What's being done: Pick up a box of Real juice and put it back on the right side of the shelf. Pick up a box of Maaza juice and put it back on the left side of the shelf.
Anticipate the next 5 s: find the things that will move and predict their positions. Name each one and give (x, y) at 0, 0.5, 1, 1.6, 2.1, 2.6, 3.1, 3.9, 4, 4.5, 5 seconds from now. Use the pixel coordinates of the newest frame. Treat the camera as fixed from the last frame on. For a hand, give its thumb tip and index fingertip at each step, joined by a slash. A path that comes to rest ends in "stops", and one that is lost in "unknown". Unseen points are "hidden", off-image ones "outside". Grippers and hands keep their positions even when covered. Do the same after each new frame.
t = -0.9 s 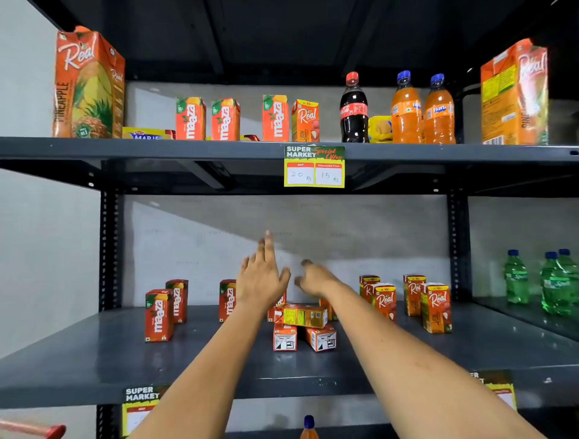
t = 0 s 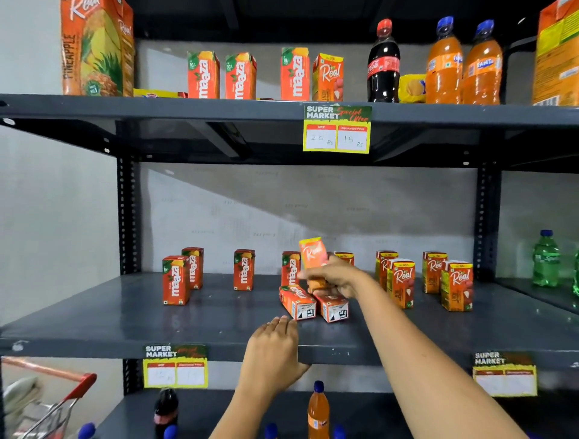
small Real litchi juice box: (315, 262) (341, 267) (355, 263) (353, 282) stops
small red Maaza juice box: (331, 305) (331, 305) (331, 305) (331, 305) (331, 305) (320, 295) (333, 255) (306, 261) (282, 256) (236, 280) (233, 281)
left hand: (310, 380)/(291, 344) (304, 380)/(286, 343) (302, 376)/(286, 338) (303, 372)/(286, 337) (303, 372)/(287, 338) (305, 366)/(289, 340) (303, 372)/(288, 338) (289, 359)/(261, 332) (282, 356)/(251, 331) (281, 361)/(249, 334) (285, 364)/(258, 329)
right hand: (298, 278)/(308, 271) (362, 264)/(324, 267) (364, 261)/(337, 258) (359, 288)/(359, 270) (336, 287)/(351, 302) (310, 307)/(322, 303) (346, 257)/(320, 260) (314, 264)/(300, 254) (287, 261)/(281, 255) (242, 285)/(246, 276) (280, 302)/(298, 292)

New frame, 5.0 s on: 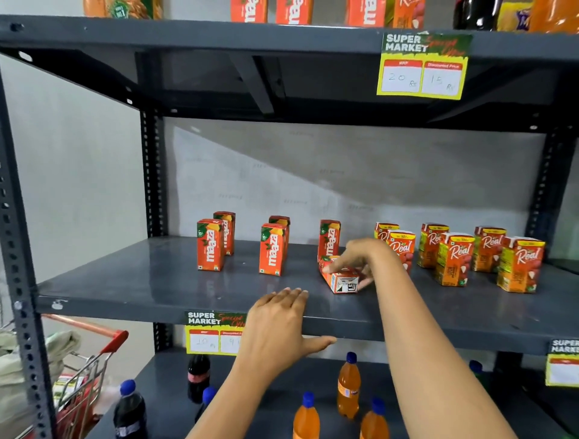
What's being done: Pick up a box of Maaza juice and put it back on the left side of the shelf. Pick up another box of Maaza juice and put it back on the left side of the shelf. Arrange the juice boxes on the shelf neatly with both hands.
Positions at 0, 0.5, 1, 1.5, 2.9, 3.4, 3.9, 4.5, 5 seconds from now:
small red Maaza juice box: (338, 274) (332, 244) (348, 236) (333, 241) (332, 251) stops
left hand: (337, 339)/(302, 300) (342, 341)/(310, 306) (344, 338)/(310, 309) (343, 344)/(311, 310) (284, 270)/(258, 259) (287, 271)/(251, 257) (368, 294)/(335, 279) (406, 276)/(369, 269) (403, 275)/(369, 268)
right hand: (323, 273)/(339, 264) (326, 237)/(323, 240) (373, 229)/(327, 230) (344, 238)/(341, 231) (316, 271)/(339, 264) (314, 273)/(339, 265) (401, 291)/(411, 289) (438, 279)/(458, 280) (437, 280)/(460, 279)

